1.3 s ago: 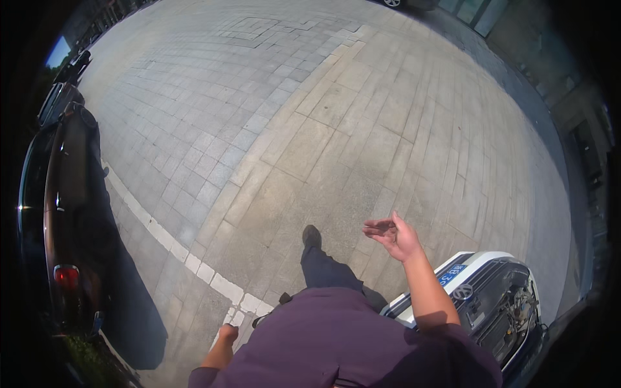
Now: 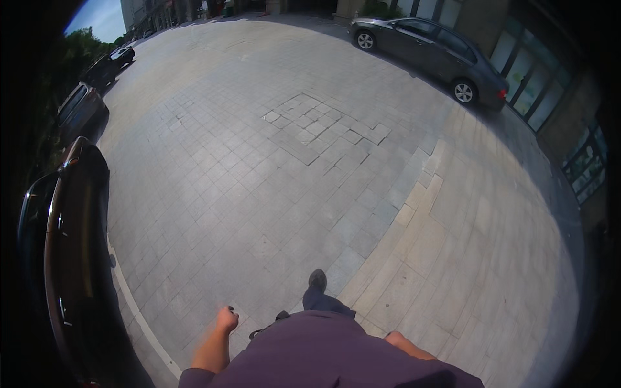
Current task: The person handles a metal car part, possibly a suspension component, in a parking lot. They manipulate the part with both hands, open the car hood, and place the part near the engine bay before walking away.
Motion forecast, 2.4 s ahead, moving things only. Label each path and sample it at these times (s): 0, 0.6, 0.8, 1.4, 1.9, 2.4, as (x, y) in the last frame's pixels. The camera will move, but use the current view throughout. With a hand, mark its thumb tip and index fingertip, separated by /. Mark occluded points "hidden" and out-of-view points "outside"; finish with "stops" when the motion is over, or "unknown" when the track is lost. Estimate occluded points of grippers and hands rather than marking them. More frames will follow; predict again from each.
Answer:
small black car key fob: (231, 309) (245, 210) (253, 178) (275, 102) (286, 87) (305, 44)
left hand: (235, 314)/(231, 309) (250, 238)/(245, 239) (256, 179)/(253, 181) (278, 102)/(274, 104) (289, 85)/(286, 88) (305, 44)/(303, 45)
right hand: (387, 339)/(388, 341) (344, 159)/(345, 160) (372, 177)/(375, 181) (365, 119)/(366, 123) (351, 69)/(353, 71) (359, 68)/(360, 70)

